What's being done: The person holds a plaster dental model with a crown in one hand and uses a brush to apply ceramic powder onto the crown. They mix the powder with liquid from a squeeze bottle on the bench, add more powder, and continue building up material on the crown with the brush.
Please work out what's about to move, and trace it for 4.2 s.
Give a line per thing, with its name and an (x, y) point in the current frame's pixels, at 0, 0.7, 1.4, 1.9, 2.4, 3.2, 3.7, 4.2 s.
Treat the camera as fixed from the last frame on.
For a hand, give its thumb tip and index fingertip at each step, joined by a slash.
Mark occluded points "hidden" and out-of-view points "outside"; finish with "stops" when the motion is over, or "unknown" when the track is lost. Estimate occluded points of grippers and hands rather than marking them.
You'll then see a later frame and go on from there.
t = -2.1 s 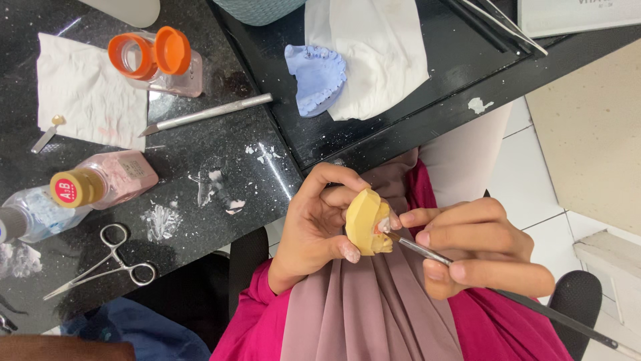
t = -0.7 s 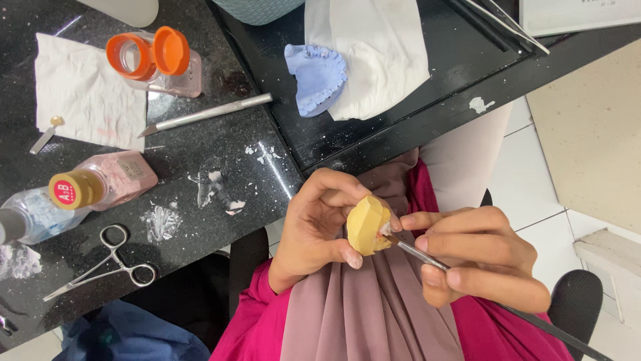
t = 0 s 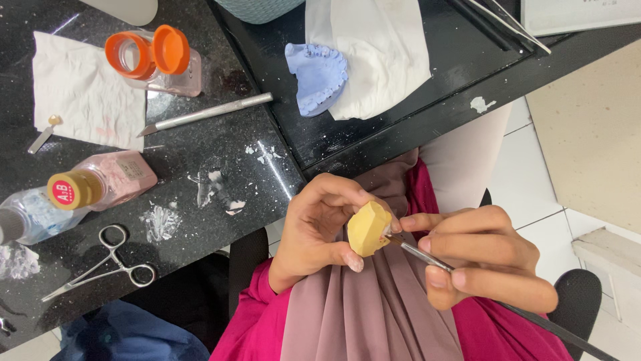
yellow plaster dental model with crown: (369, 229) (369, 229) (367, 227) (368, 227) (368, 228) (367, 227) (363, 227) (306, 282)
black-handled ceramic brush: (499, 298) (501, 301) (486, 307) (490, 307) (490, 304) (490, 302) (506, 298) (464, 329)
left hand: (365, 265)/(360, 199) (364, 266)/(361, 200) (368, 267)/(352, 195) (372, 265)/(350, 196) (374, 261)/(349, 196) (376, 258)/(345, 195) (362, 262)/(342, 193) (307, 326)/(280, 233)
right hand: (427, 257)/(466, 263) (429, 256)/(468, 264) (417, 260)/(459, 270) (418, 262)/(460, 271) (421, 256)/(459, 268) (420, 253)/(457, 267) (434, 258)/(482, 262) (419, 343)/(433, 304)

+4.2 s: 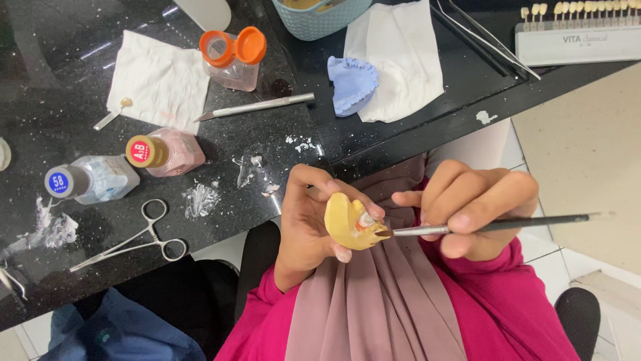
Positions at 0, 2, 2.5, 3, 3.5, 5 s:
yellow plaster dental model with crown: (353, 224) (186, 308) (161, 299) (240, 259) (368, 227) (392, 186)
black-handled ceramic brush: (493, 225) hidden hidden hidden (560, 137) (520, 175)
left hand: (354, 257)/(330, 186) outside outside (225, 301)/(214, 220) (366, 263)/(346, 189) (387, 202)/(383, 160)

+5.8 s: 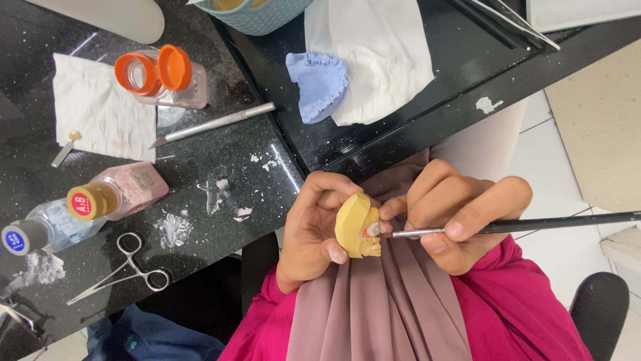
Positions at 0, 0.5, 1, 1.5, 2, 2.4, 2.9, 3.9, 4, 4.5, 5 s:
black-handled ceramic brush: (509, 226) (507, 222) (507, 231) (506, 245) (504, 264) (505, 270) (507, 270) (508, 287) (509, 290) (512, 286) (513, 281)
right hand: (421, 228)/(462, 211) (419, 227)/(458, 209) (422, 227)/(460, 213) (414, 231)/(453, 224) (406, 230)/(453, 231) (405, 230)/(452, 235) (410, 228)/(454, 236) (407, 241)/(447, 248) (407, 242)/(449, 250) (408, 239)/(454, 246) (406, 237)/(450, 246)

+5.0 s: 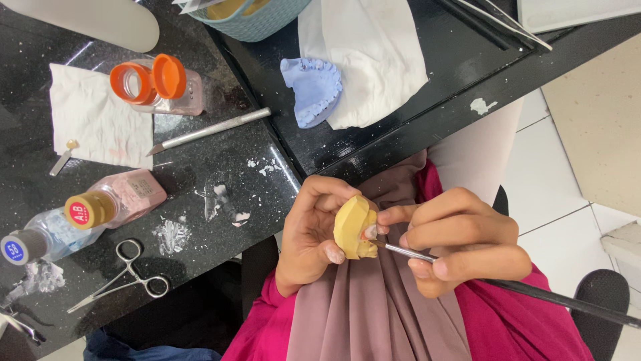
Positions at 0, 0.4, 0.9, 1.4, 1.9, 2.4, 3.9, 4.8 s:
black-handled ceramic brush: (507, 283) (507, 279) (506, 275) (505, 269) (506, 272) (508, 274) (503, 279) (507, 274)
right hand: (402, 240)/(444, 248) (406, 237)/(446, 243) (405, 238)/(445, 243) (413, 236)/(455, 237) (402, 238)/(451, 243) stops

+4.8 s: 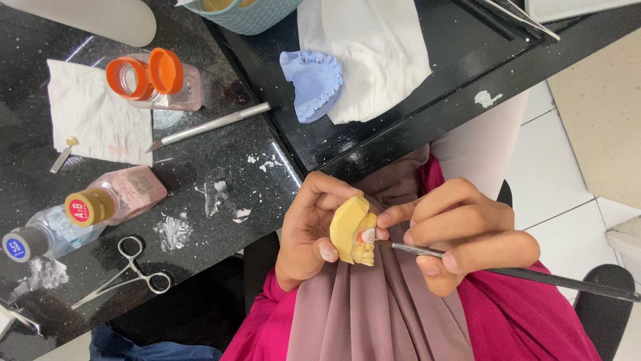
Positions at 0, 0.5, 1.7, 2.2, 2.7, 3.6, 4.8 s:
black-handled ceramic brush: (511, 272) (508, 274) (510, 276) (511, 277) (517, 272) (510, 282) (503, 283)
right hand: (409, 238)/(452, 242) (403, 240)/(448, 243) (408, 238)/(450, 244) (412, 236)/(453, 240) (414, 233)/(458, 239) (408, 239)/(454, 246) (401, 248)/(447, 250)

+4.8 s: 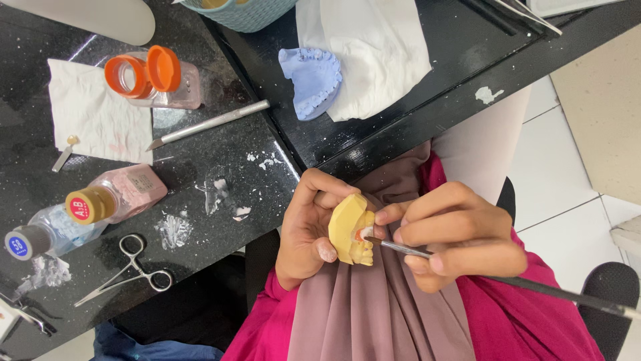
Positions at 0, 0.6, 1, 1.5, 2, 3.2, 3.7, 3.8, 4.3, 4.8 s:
black-handled ceramic brush: (503, 279) (497, 257) (494, 262) (499, 267) (502, 263) (502, 262) (501, 264) (503, 265) (499, 262) (500, 272)
left hand: (328, 253)/(349, 190) (320, 248)/(351, 193) (316, 249)/(350, 195) (318, 251)/(351, 196) (317, 251)/(351, 196) (321, 247)/(351, 195) (320, 247)/(350, 193) (320, 247)/(350, 193) (319, 256)/(347, 195) (327, 266)/(343, 197)
right hand: (400, 244)/(446, 245) (398, 236)/(438, 237) (397, 239)/(435, 241) (397, 241)/(436, 245) (398, 243)/(434, 245) (409, 241)/(435, 247) stops

